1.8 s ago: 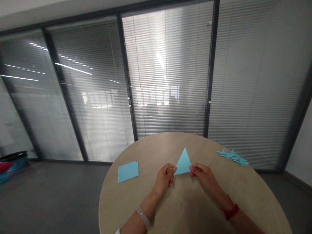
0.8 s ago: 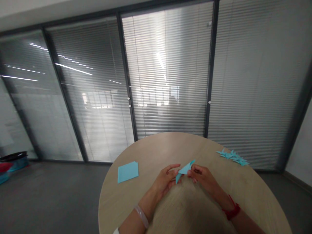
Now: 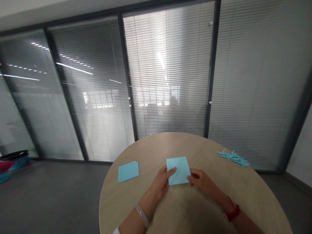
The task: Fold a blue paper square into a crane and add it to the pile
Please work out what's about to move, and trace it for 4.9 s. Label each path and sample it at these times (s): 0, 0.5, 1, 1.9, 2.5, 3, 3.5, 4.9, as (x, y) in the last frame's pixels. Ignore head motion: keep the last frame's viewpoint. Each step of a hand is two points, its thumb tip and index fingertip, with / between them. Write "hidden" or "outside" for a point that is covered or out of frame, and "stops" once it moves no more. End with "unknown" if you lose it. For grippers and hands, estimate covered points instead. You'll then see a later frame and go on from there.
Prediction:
left hand: (176, 169)/(179, 167) (177, 172)/(179, 170) (177, 172)/(179, 169) (180, 174)/(185, 174) (175, 166)/(183, 170) (183, 174)/(181, 171) (182, 172)/(180, 171) (187, 177)/(186, 178)
right hand: (186, 177)/(187, 181) (185, 181)/(178, 176) (181, 185)/(179, 175) (186, 172)/(184, 171) (188, 170)/(189, 171) (186, 172)/(189, 172) (187, 169)/(192, 167) (186, 171)/(183, 170)

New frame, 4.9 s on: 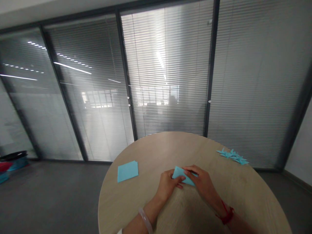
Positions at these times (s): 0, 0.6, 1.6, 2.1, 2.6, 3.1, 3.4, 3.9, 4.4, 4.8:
blue paper square: (182, 174) (183, 175) (184, 174) (183, 176) (179, 180) (181, 178) (182, 175) (183, 175) (181, 174) (182, 171)
left hand: (186, 177)/(186, 177) (187, 177)/(186, 177) (186, 178)/(185, 176) (177, 167)/(177, 174) (176, 166)/(176, 170) (178, 167)/(178, 172) (182, 172)/(182, 175) (182, 172)/(183, 174) (181, 171)/(182, 174) (181, 171)/(180, 178)
right hand: (185, 171)/(182, 170) (185, 170)/(182, 170) (187, 169)/(184, 169) (184, 171)/(183, 172) (182, 178)/(182, 179) (183, 176)/(184, 177) (185, 173)/(183, 173) (187, 172)/(184, 176) (185, 173)/(182, 175) (185, 173)/(184, 175)

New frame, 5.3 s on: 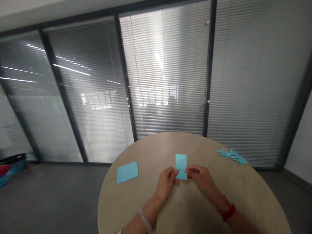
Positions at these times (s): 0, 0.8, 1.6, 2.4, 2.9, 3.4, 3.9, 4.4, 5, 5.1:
blue paper square: (181, 166) (180, 169) (178, 173) (176, 178) (175, 179) (179, 171) (177, 169) (183, 175) (186, 177) (186, 178)
left hand: (179, 169)/(178, 179) (176, 167)/(178, 175) (176, 166)/(174, 175) (171, 164)/(179, 169) (169, 163)/(178, 171) (175, 166)/(177, 174) (177, 169)/(178, 173) (181, 171)/(185, 177) (185, 177)/(185, 180) (186, 177)/(185, 180)
right hand: (185, 169)/(185, 173) (184, 171)/(184, 173) (181, 176)/(182, 179) (179, 180)/(180, 183) (178, 181)/(180, 184) (183, 172)/(182, 171) (180, 179)/(175, 181) (185, 170)/(185, 171) (184, 171)/(183, 169) (184, 171)/(183, 170)

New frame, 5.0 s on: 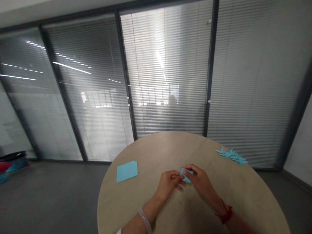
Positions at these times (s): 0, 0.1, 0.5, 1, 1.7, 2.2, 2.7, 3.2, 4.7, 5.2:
blue paper square: (186, 177) (186, 177) (186, 178) (186, 178) (182, 173) stops
left hand: (185, 176)/(184, 180) (185, 177)/(184, 180) (186, 177)/(185, 181) (186, 177)/(185, 182) (179, 169)/(177, 172) (175, 167)/(176, 173) (176, 166)/(178, 172) (176, 166)/(176, 172) (178, 167)/(182, 166) (177, 167)/(184, 168)
right hand: (184, 170)/(183, 169) (184, 170)/(183, 170) (184, 170)/(183, 171) (184, 169)/(182, 171) (186, 168)/(185, 171) (184, 170)/(183, 174) (184, 169)/(184, 173) (186, 168)/(185, 172) (183, 173)/(183, 175) (183, 174)/(183, 178)

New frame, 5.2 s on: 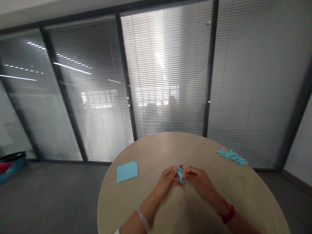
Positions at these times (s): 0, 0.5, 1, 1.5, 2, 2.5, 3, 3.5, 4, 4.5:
blue paper square: (180, 173) (181, 173) (185, 182) (181, 176) (184, 174) (182, 171) (180, 172) (177, 174) (179, 176) (175, 174)
left hand: (177, 168)/(184, 169) (177, 167)/(184, 169) (183, 175)/(183, 183) (180, 171)/(180, 170) (188, 184)/(184, 168) (173, 164)/(181, 167) (171, 163)/(176, 167) (168, 162)/(173, 163) (178, 171)/(178, 165) (182, 175)/(178, 168)
right hand: (183, 174)/(183, 178) (187, 168)/(187, 172) (188, 166)/(187, 169) (184, 171)/(183, 175) (183, 172)/(188, 179) (187, 169)/(187, 169) (187, 170)/(184, 169) (188, 175)/(178, 173) (184, 171)/(183, 167) (182, 175)/(181, 177)

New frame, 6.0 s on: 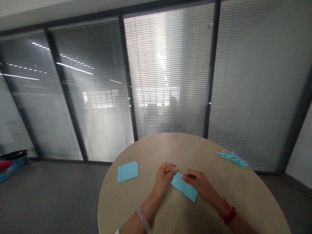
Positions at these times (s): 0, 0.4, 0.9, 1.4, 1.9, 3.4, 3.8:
blue paper square: (184, 187) (185, 191) (173, 174) (178, 179) (185, 178) (181, 178) (180, 178)
left hand: (179, 169)/(177, 167) (183, 175)/(180, 176) (168, 163)/(167, 167) (174, 166)/(174, 170) (177, 171)/(176, 162) (178, 169)/(182, 172) (174, 167)/(180, 173)
right hand: (182, 177)/(184, 182) (181, 179)/(184, 184) (187, 173)/(189, 181) (183, 175)/(185, 181) (187, 171)/(189, 178) (185, 171)/(183, 166) (186, 172)/(180, 168)

